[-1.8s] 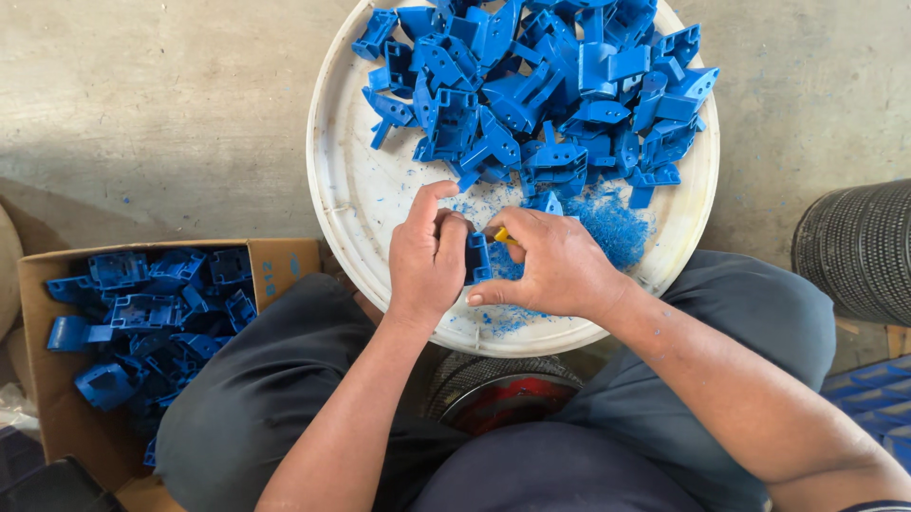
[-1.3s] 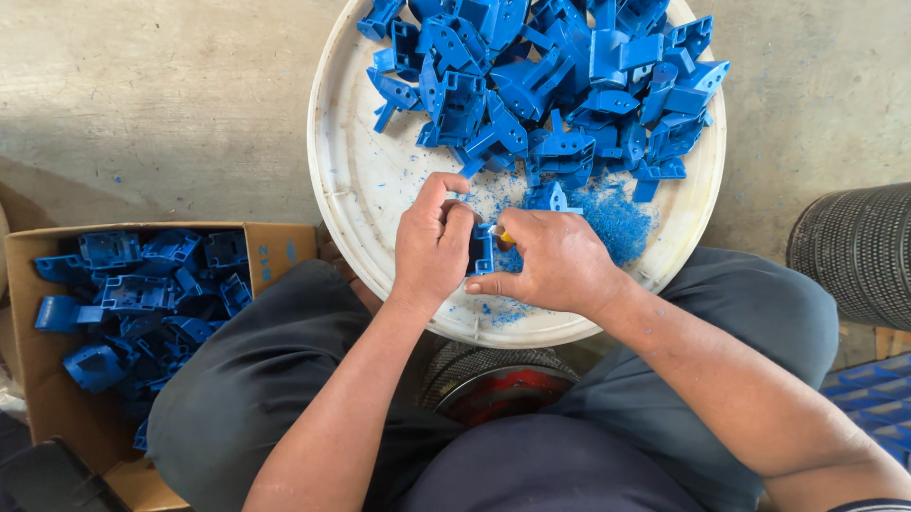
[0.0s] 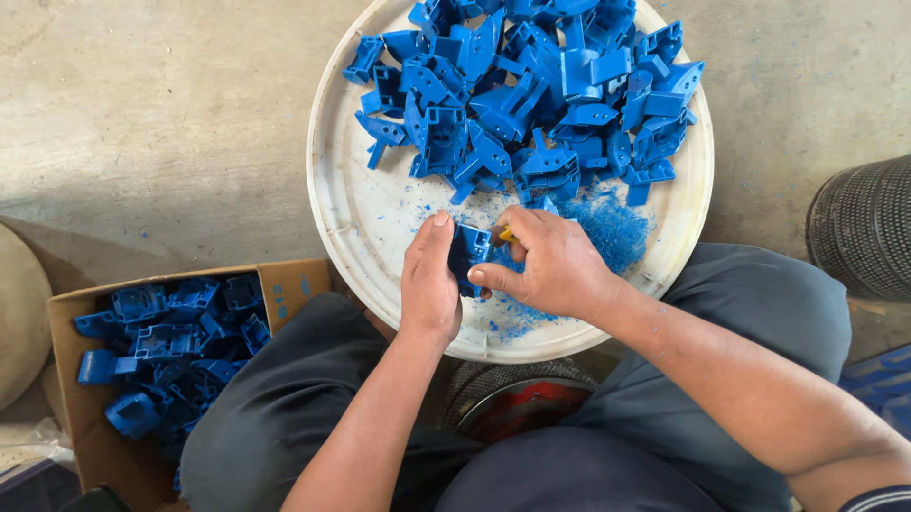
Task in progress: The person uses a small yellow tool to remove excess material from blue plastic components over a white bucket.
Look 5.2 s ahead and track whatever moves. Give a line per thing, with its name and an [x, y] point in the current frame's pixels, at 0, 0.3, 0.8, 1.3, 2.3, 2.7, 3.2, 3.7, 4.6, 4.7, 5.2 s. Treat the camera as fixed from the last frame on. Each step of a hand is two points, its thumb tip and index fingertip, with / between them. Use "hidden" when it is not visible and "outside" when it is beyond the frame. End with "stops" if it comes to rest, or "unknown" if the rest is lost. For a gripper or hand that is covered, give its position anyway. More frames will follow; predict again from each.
small yellow trimming knife: [507, 235] [506, 239] [504, 248] [500, 271] [501, 243] [500, 246] [505, 245] [504, 241] [511, 237] [504, 240] [498, 246]
left hand: [438, 222]/[459, 231] [438, 219]/[458, 221] [445, 221]/[465, 233] [437, 217]/[448, 248] [443, 227]/[459, 249] [442, 226]/[460, 244] [456, 219]/[457, 238] [464, 236]/[459, 232] [457, 217]/[463, 236] stops
right hand: [471, 281]/[504, 235] [470, 285]/[508, 243] [466, 284]/[509, 254] [468, 289]/[506, 286] [473, 275]/[512, 243] [473, 274]/[506, 251] [472, 274]/[504, 250] [468, 271]/[514, 253] [477, 296]/[507, 241] [472, 305]/[499, 243] [467, 315]/[501, 248]

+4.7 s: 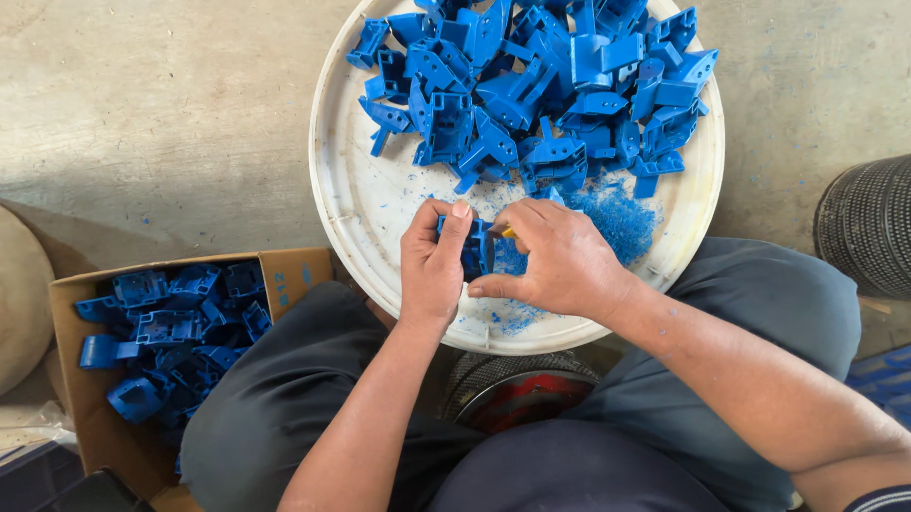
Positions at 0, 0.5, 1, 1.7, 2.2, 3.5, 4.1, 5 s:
blue plastic component: [474, 246] [471, 251] [473, 254] [472, 250] [469, 251] [452, 236] [456, 235] [469, 258]
small yellow trimming knife: [508, 232] [502, 238] [497, 250] [499, 250] [496, 245] [501, 240] [501, 248] [489, 224]
left hand: [461, 209]/[466, 228] [465, 210]/[467, 231] [463, 210]/[467, 233] [462, 206]/[464, 233] [454, 203]/[458, 232] [412, 209]/[421, 210] [414, 209]/[427, 216] [448, 208]/[455, 230]
right hand: [473, 297]/[502, 235] [468, 307]/[505, 241] [467, 305]/[504, 253] [461, 300]/[506, 254] [465, 313]/[500, 248] [463, 276]/[502, 252] [466, 258]/[508, 263] [479, 216]/[500, 216]

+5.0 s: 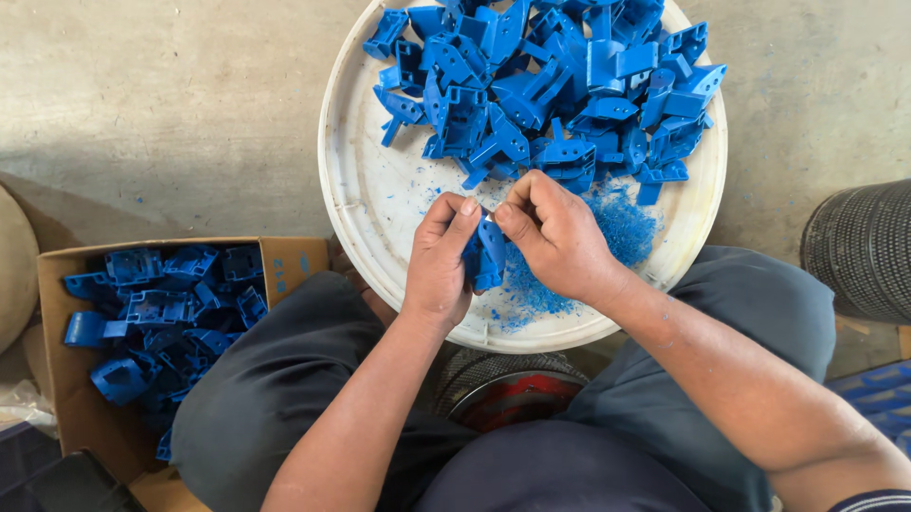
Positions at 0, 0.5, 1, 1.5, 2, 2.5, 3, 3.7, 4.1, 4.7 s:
blue plastic component: [485, 253] [468, 234] [473, 233] [473, 236] [477, 237] [475, 240] [479, 247] [479, 244] [480, 239] [484, 249]
small yellow trimming knife: [507, 220] [524, 247] [511, 238] [508, 238] [504, 249] [513, 238] [515, 247] [507, 251] [510, 250] [513, 234]
left hand: [468, 202]/[473, 225] [440, 191]/[449, 211] [442, 189]/[448, 212] [444, 192]/[448, 215] [454, 191]/[457, 218] [451, 189]/[455, 217] [468, 193]/[468, 218] [465, 193]/[461, 219] [457, 191]/[464, 210] [472, 199]/[476, 194]
right hand: [498, 212]/[518, 214] [503, 262]/[516, 246] [478, 274]/[512, 240] [475, 276]/[514, 244] [474, 279]/[512, 251] [475, 281]/[509, 238] [476, 293]/[516, 256] [470, 291]/[510, 252] [477, 290]/[507, 253] [477, 290]/[502, 236]

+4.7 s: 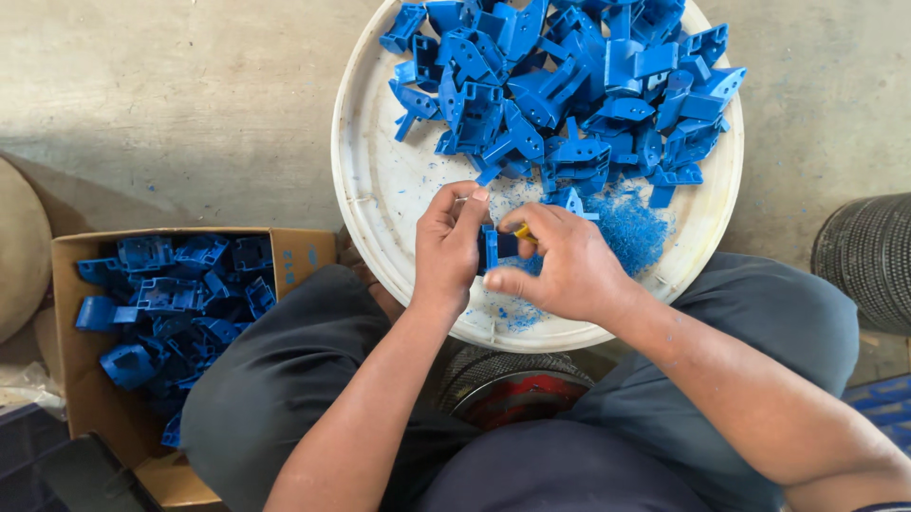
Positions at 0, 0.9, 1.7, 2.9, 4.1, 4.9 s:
small yellow trimming knife: [522, 232] [515, 244] [516, 247] [514, 265] [525, 225] [522, 234]
left hand: [481, 196]/[485, 192] [490, 208]/[486, 206] [488, 209]/[483, 205] [484, 200]/[477, 198] [469, 196]/[481, 223] [474, 194]/[483, 227]
right hand: [485, 288]/[511, 234] [475, 299]/[517, 250] [475, 299]/[516, 254] [475, 290]/[525, 269] [484, 283]/[529, 232] [485, 288]/[527, 240]

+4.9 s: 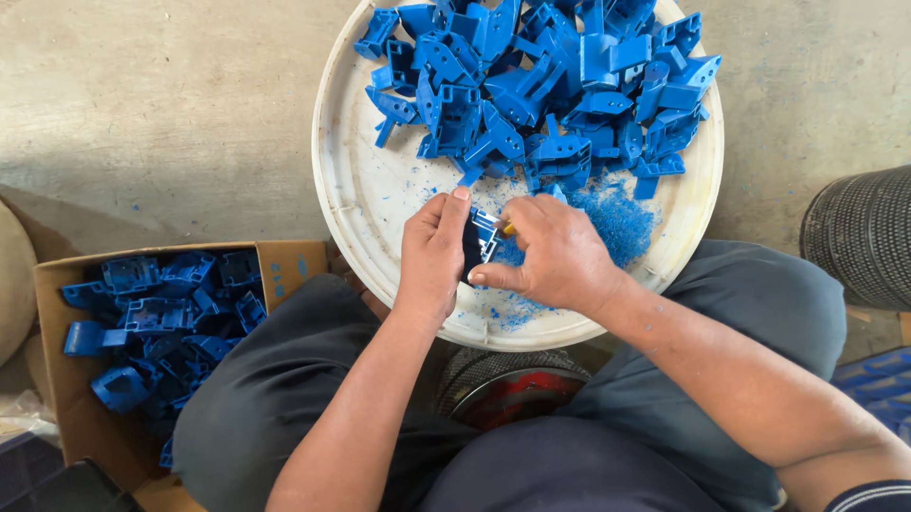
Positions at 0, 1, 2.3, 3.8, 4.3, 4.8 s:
blue plastic component: [480, 242] [474, 221] [463, 236] [469, 236] stops
small yellow trimming knife: [508, 229] [511, 224] [489, 240] [492, 241] stops
left hand: [459, 191]/[470, 224] [464, 204]/[465, 206] [445, 183]/[454, 204] [453, 182]/[458, 216] stops
right hand: [473, 285]/[514, 236] [474, 252]/[515, 238] [491, 243]/[486, 236] [485, 247]/[486, 234] [485, 247]/[486, 235] [485, 251]/[481, 222]

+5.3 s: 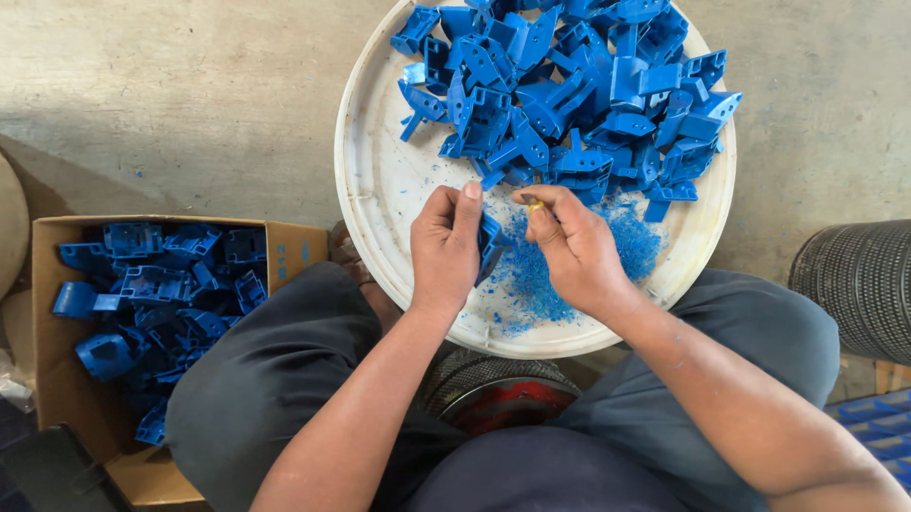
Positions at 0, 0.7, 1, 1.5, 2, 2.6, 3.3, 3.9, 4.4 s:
small yellow trimming knife: [535, 203] [523, 237] [522, 239] [518, 240] [518, 243] [513, 257] [518, 248] [518, 258] [530, 257]
left hand: [473, 187]/[475, 221] [494, 196]/[488, 222] [496, 196]/[488, 223] [494, 193]/[486, 221] [497, 192]/[488, 222] [485, 185]/[479, 218] [486, 182]/[480, 218] [489, 176]/[483, 210] [497, 182]/[488, 212]
right hand: [533, 214]/[520, 198] [484, 293]/[517, 239] [484, 292]/[526, 247] [474, 299]/[520, 242] [479, 289]/[523, 247] [477, 282]/[516, 262] [481, 281]/[523, 252] [477, 278]/[527, 263] [494, 291]/[533, 263]

